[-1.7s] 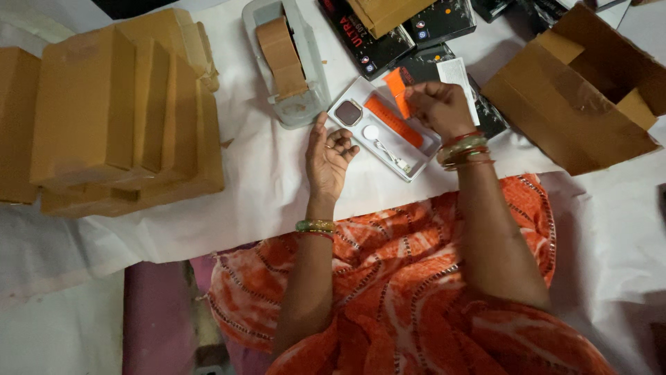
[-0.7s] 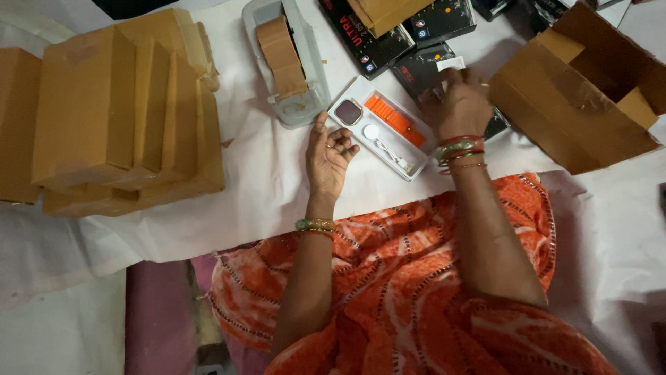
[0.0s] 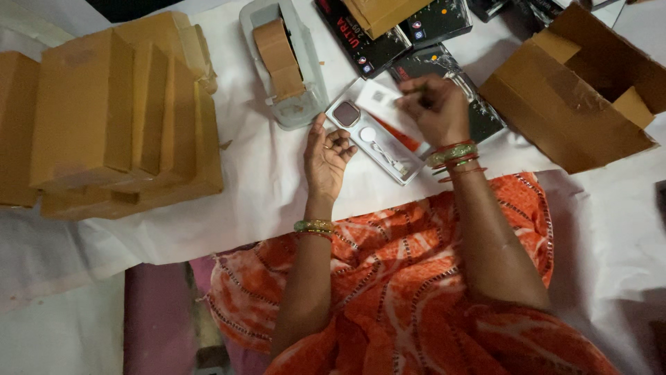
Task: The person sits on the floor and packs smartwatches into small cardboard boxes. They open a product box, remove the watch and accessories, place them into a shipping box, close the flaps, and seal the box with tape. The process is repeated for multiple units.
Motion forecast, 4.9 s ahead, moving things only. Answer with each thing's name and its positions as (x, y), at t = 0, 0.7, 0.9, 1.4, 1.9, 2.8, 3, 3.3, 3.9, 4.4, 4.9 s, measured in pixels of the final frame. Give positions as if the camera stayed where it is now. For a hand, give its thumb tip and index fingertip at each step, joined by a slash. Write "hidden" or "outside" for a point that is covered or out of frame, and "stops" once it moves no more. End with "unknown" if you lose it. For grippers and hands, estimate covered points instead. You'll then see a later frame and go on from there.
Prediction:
white instruction leaflet: (387, 108) (379, 137) (379, 137) hidden hidden hidden hidden hidden hidden hidden hidden
black Ultra smartwatch box with lid: (450, 89) (439, 92) (438, 97) (380, 128) (382, 136) (398, 142) (409, 132) outside outside outside outside
brown cardboard shipping box: (575, 91) (575, 91) (575, 91) (575, 91) (575, 91) (575, 91) (575, 91) (575, 91) (575, 91) (542, 98) (402, 114)
left hand: (319, 132)/(324, 114) (317, 129)/(323, 110) (323, 130)/(323, 112) (323, 129)/(326, 113) (336, 126)/(335, 119) (359, 135)/(334, 123) (362, 126)/(344, 113) (495, 124)/(476, 57) (459, 106)/(462, 82) (497, 117)/(501, 100) (376, 82)/(371, 79)
right hand: (403, 102)/(405, 89) (424, 127)/(441, 76) (422, 129)/(444, 76) (368, 159)/(378, 103) (377, 169)/(366, 110) (386, 155)/(410, 120) (401, 120)/(415, 118) outside outside outside outside

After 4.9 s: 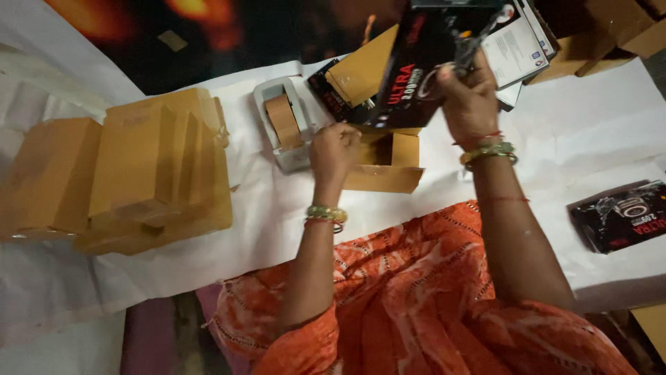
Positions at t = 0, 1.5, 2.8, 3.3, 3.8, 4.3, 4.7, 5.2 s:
black Ultra smartwatch box with lid: (437, 60) (368, 135) (372, 147) (374, 159) (385, 161) (384, 154) stops
left hand: (359, 133)/(356, 131) (353, 155)/(342, 129) (332, 159)/(332, 141) (338, 161)/(337, 148) (343, 165)/(343, 134) (346, 155)/(335, 142) (373, 158)/(359, 156) (357, 164)/(332, 134)
right hand: (441, 68)/(451, 35) (385, 143)/(380, 124) (375, 143)/(350, 120) (374, 150)/(363, 140) (371, 166)/(364, 162) (421, 143)/(419, 134) (406, 152)/(411, 112) (414, 157)/(447, 114)

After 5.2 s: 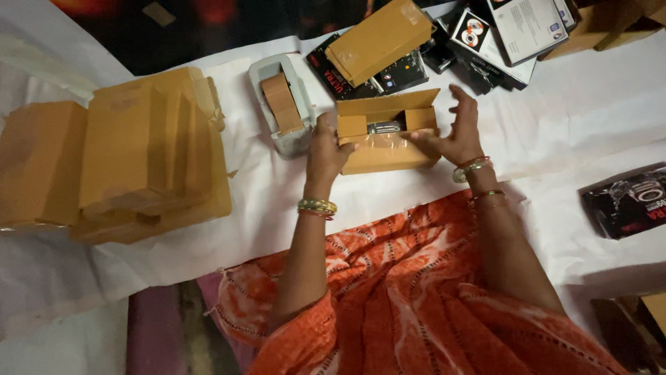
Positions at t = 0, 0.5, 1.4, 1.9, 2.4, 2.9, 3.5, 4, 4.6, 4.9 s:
brown cardboard shipping box: (388, 132) (386, 137) (377, 145) (381, 145) stops
piece of brown packing tape: hidden hidden hidden hidden (287, 126) (294, 136) (309, 142) (380, 132) (377, 145) (377, 144)
left hand: (356, 147)/(329, 115) (353, 148)/(356, 121) (399, 171)/(381, 135) (400, 174)/(378, 137) (403, 177)/(384, 133) (404, 178)/(384, 134) (398, 178)/(383, 137) (393, 182)/(348, 129) (388, 184)/(350, 130) (367, 177)/(348, 128)
right hand: (417, 139)/(452, 92) (418, 136)/(422, 114) (406, 143)/(413, 124) (287, 130)/(301, 117) (296, 123)/(296, 114) (302, 147)/(304, 149) (314, 136)/(321, 138) (389, 130)/(397, 127) (395, 131)/(414, 104) (379, 154)/(378, 141)

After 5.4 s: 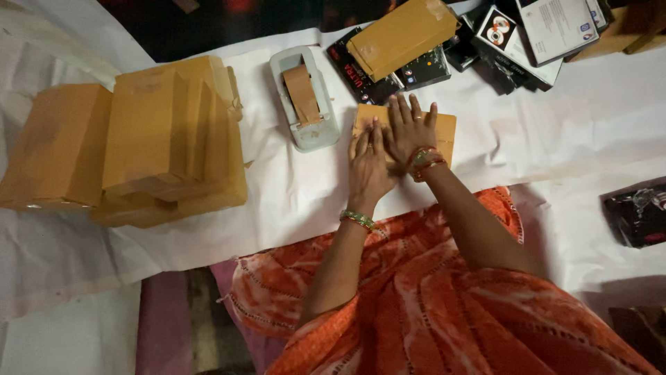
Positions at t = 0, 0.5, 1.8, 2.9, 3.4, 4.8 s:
brown cardboard shipping box: (404, 139) (404, 136) (412, 119) (392, 143) (399, 142) (113, 117)
left hand: (402, 176)/(372, 118) (418, 173)/(370, 117) (364, 142)/(359, 113) (370, 147)/(346, 125) (369, 145)/(348, 124) (313, 131)/(303, 120)
right hand: (387, 126)/(394, 98) (397, 128)/(435, 97) (451, 134)/(462, 100) (401, 132)/(430, 99) (428, 130)/(441, 111) (431, 130)/(428, 125)

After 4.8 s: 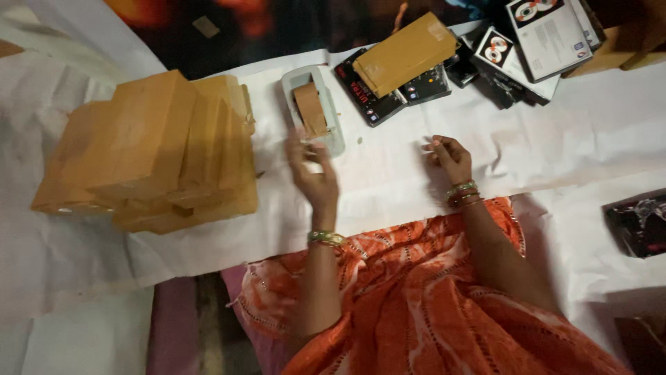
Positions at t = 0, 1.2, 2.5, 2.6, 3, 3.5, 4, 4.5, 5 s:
black Ultra smartwatch box with lid: (425, 84) (446, 114) (388, 142) (388, 144) (389, 143) (393, 136) (410, 130) (440, 117) (443, 116)
left hand: (322, 143)/(313, 134) (368, 169)/(362, 163) (380, 172)/(367, 162) (380, 170)/(367, 162) (380, 166)/(372, 166) (375, 169)/(370, 167) (377, 161)/(371, 169) stops
right hand: (436, 143)/(433, 138) (479, 131)/(484, 123) (402, 187)/(399, 148) (401, 185)/(398, 149) (401, 183)/(399, 148) (405, 172)/(403, 144) (423, 157)/(418, 137) (454, 138)/(450, 126) (454, 137)/(449, 127)

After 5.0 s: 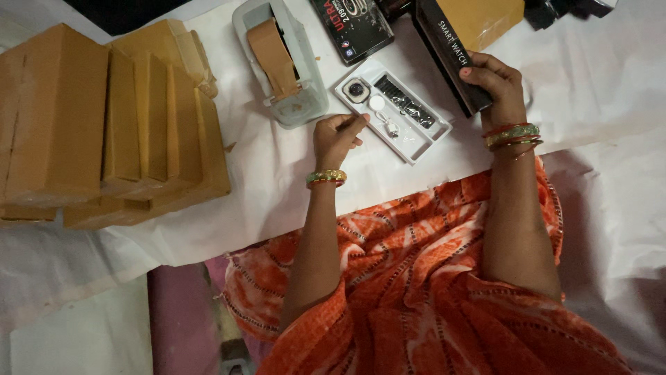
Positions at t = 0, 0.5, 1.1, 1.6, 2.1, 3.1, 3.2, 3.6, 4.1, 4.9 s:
black Ultra smartwatch box with lid: (451, 52) (450, 52) (380, 100) (376, 104) (369, 109) (572, 6) outside outside (567, 12) (600, 13)
brown cardboard shipping box: (486, 18) (486, 18) (486, 18) (486, 18) (486, 18) outside outside hidden (326, 215) (382, 241)
left hand: (368, 116)/(362, 123) (367, 116)/(363, 124) (362, 118)/(358, 123) (362, 109)/(359, 125) (360, 106)/(352, 100) (482, 22)/(418, 12) (472, 16)/outside (375, 47)/(389, 38) (357, 67)/(324, 53) (351, 63)/(339, 53)
right hand: (468, 73)/(461, 56) (466, 74)/(460, 58) (397, 147)/(392, 98) (397, 153)/(387, 101) (387, 148)/(383, 103) (589, 50)/(579, 35) (602, 48)/(591, 33) outside (617, 48)/outside outside

